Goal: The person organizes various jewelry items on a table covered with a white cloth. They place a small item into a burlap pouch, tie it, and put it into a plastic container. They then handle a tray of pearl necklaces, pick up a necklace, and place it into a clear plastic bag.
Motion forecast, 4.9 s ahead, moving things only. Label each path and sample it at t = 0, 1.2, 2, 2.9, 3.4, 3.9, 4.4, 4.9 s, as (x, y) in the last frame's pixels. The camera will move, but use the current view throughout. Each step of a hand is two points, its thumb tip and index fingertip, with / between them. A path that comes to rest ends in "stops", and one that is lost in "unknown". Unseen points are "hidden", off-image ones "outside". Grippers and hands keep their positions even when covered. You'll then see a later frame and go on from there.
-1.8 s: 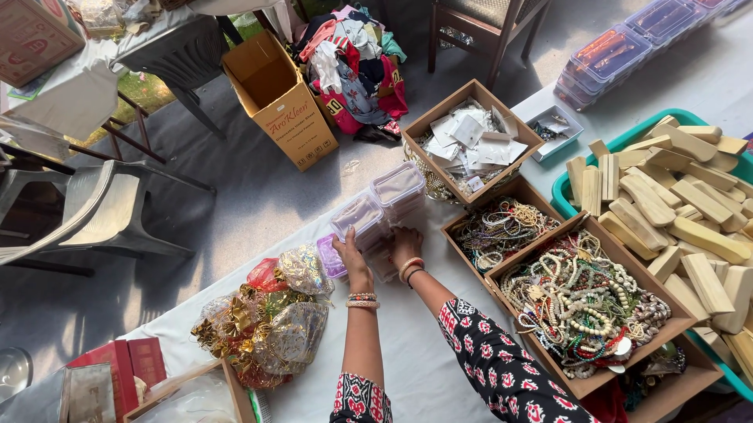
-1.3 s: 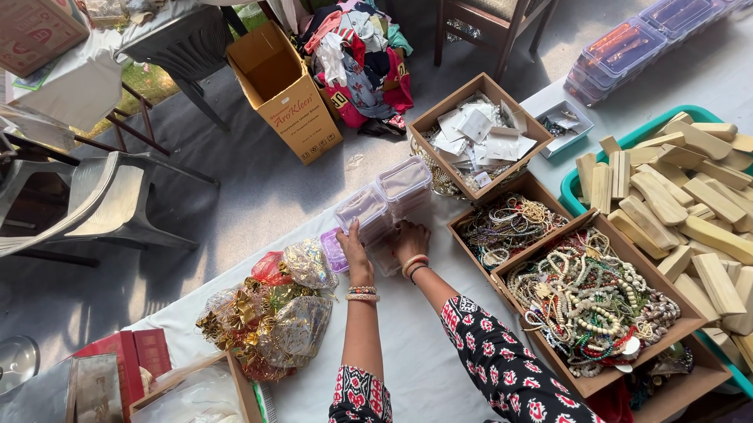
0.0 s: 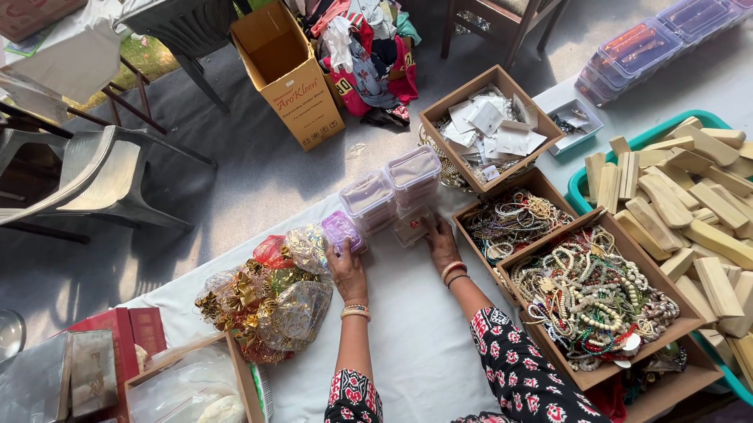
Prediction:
cardboard box of white packets: (491, 128) (492, 128) (528, 142) (472, 319) (421, 340) (448, 332) (452, 328) (448, 332)
left hand: (356, 257)/(347, 235) (396, 302)/(382, 287) (395, 303)/(382, 288) (386, 334)/(399, 298) (369, 386)/(363, 343) (393, 360)/(394, 324) (396, 345)/(398, 325) (392, 359)/(393, 329)
right hand: (428, 237)/(422, 216) (476, 186)/(483, 179) (517, 180)/(532, 174) (508, 420)/(520, 418) (485, 385)/(495, 371) (477, 167)/(479, 164) (480, 164)/(481, 150) (522, 109)/(523, 107)

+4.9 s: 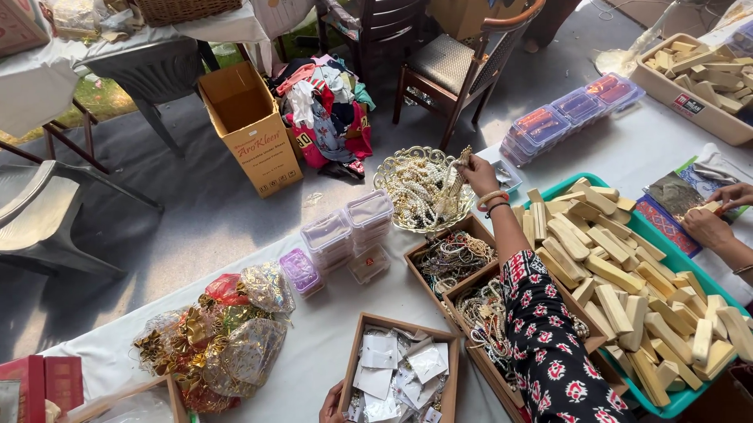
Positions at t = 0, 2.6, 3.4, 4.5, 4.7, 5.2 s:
cardboard box of white packets: (400, 374) (387, 389) (515, 264) (445, 223) (443, 221) (449, 221)
ornate gold tray of pearl necklaces: (424, 189) (524, 186) (654, 340) (666, 369) (649, 341) (524, 229)
left hand: (345, 405)/(346, 375) outside/(303, 397) (406, 260)/(388, 241) (403, 252)/(383, 235) (400, 255)/(377, 237) (432, 251)/(439, 238)
right hand: (456, 166)/(457, 165) (581, 213)/(569, 224) (729, 402)/(707, 387) outside/(705, 417) (743, 402)/(714, 381) (595, 247)/(582, 250)

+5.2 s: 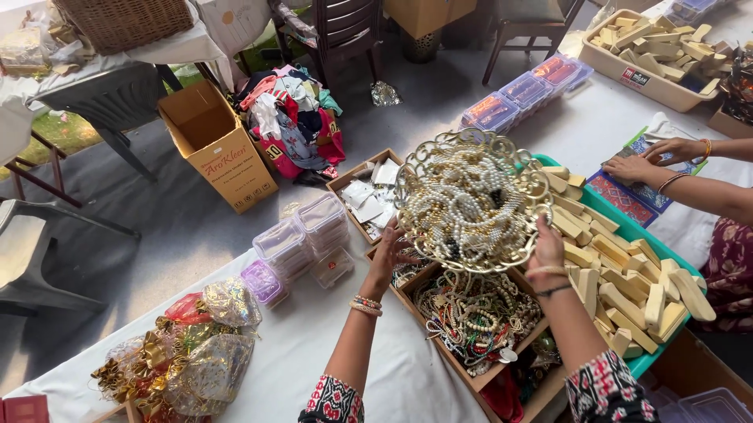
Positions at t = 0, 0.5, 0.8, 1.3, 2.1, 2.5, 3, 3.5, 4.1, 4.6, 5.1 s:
ornate gold tray of pearl necklaces: (473, 201) (415, 201) (408, 207) (408, 203) (401, 197) (401, 209) stops
pearl and gold multi-strand necklace: hidden hidden hidden hidden hidden hidden hidden hidden hidden (422, 170) (419, 188)
left hand: (388, 229)/(398, 218) (387, 236)/(372, 216) (383, 241)/(369, 223) (385, 239)/(374, 225) (378, 245)/(359, 237) (360, 398)/(355, 377) outside outside outside/(303, 412) outside/(302, 419) outside/(305, 418)
right hand: (544, 213)/(534, 218) (465, 200)/(470, 195) (459, 207)/(467, 201) (456, 197)/(464, 188) (455, 187)/(462, 174) (448, 224)/(443, 214) outside (392, 352)/(397, 355) (417, 216)/(431, 213) (433, 154)/(427, 151) (426, 170)/(424, 165)

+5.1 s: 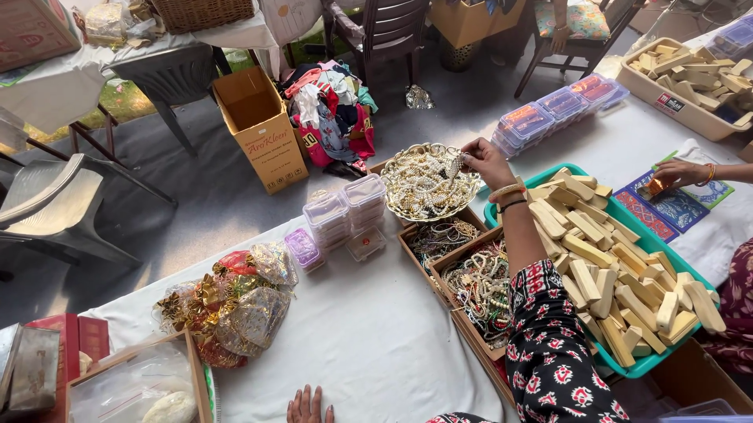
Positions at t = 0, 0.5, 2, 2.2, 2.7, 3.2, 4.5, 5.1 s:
pearl and gold multi-strand necklace: (454, 170) (430, 191) (460, 169) (463, 162) (454, 160) (446, 190) (351, 328) (349, 352)
left hand: (331, 404)/(319, 380) (332, 403)/(321, 381) (339, 415)/(325, 394) (338, 422)/(326, 399) outside/(324, 404) outside/(319, 406) (313, 304)/(309, 302) (311, 327)/(299, 330)
right hand: (463, 154)/(461, 150) (439, 175)/(437, 173) (476, 120)/(474, 123) (478, 113)/(475, 115) (489, 93)/(483, 90) (471, 114)/(458, 110) (361, 285)/(355, 277) (368, 300)/(362, 291)

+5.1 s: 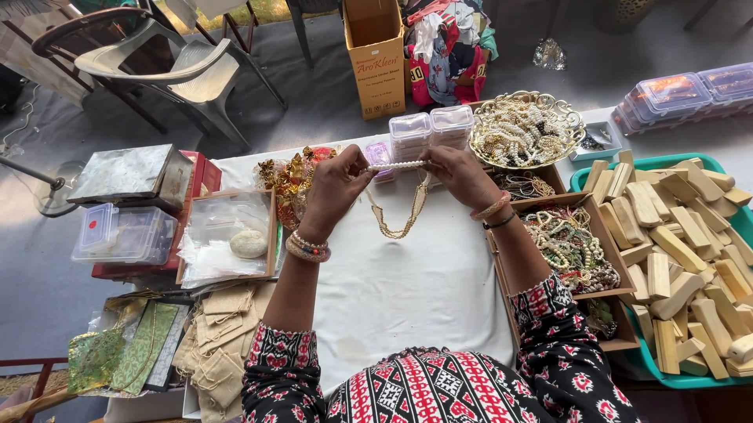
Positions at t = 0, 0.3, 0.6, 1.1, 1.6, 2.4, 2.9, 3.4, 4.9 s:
pearl and gold multi-strand necklace: (398, 202) (394, 225) (391, 244) (388, 239) (391, 246) (392, 249) (394, 264) (395, 264) (406, 248)
left hand: (375, 171)/(366, 169) (370, 203)/(356, 198) (367, 187)/(356, 180) (373, 179)/(368, 174) (378, 182)/(374, 182) (372, 180)/(370, 177) (375, 228)/(381, 222) (396, 231)/(400, 219) (382, 214)/(380, 211)
right hand: (424, 169)/(421, 161) (427, 204)/(421, 192) (420, 200)/(412, 191) (405, 190)/(401, 187) (401, 197)/(399, 188) (390, 246)/(386, 243) (396, 234)/(388, 233) (401, 222)/(393, 229) (436, 257)/(416, 253)

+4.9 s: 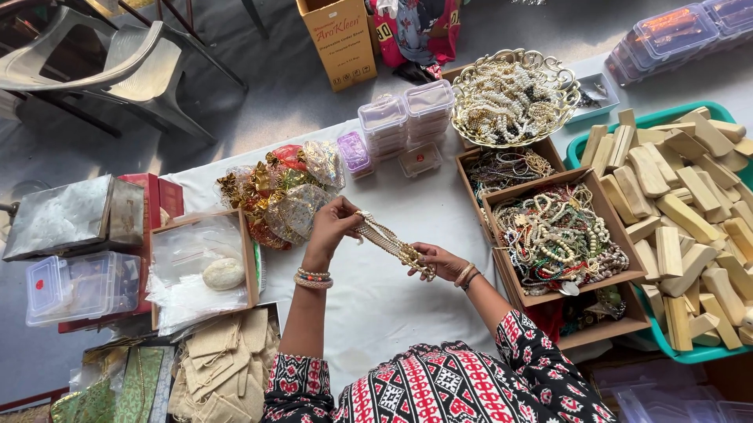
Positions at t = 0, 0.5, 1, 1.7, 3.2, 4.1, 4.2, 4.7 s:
pearl and gold multi-strand necklace: (392, 244) (404, 229) (392, 238) (389, 234) stops
left hand: (360, 216)/(358, 213) (376, 216)/(374, 213) (355, 238)/(353, 239) (348, 244)/(343, 240) (301, 343)/(304, 340) (187, 331)/(177, 336) (174, 332)/(159, 335) (163, 245)/(160, 242)
right hand: (424, 253)/(402, 247) (428, 224)/(419, 228) (423, 224)/(419, 225) (422, 214)/(425, 205) (438, 273)/(444, 254) (436, 276)/(442, 256) (436, 276)/(442, 255) (432, 266)/(444, 256)

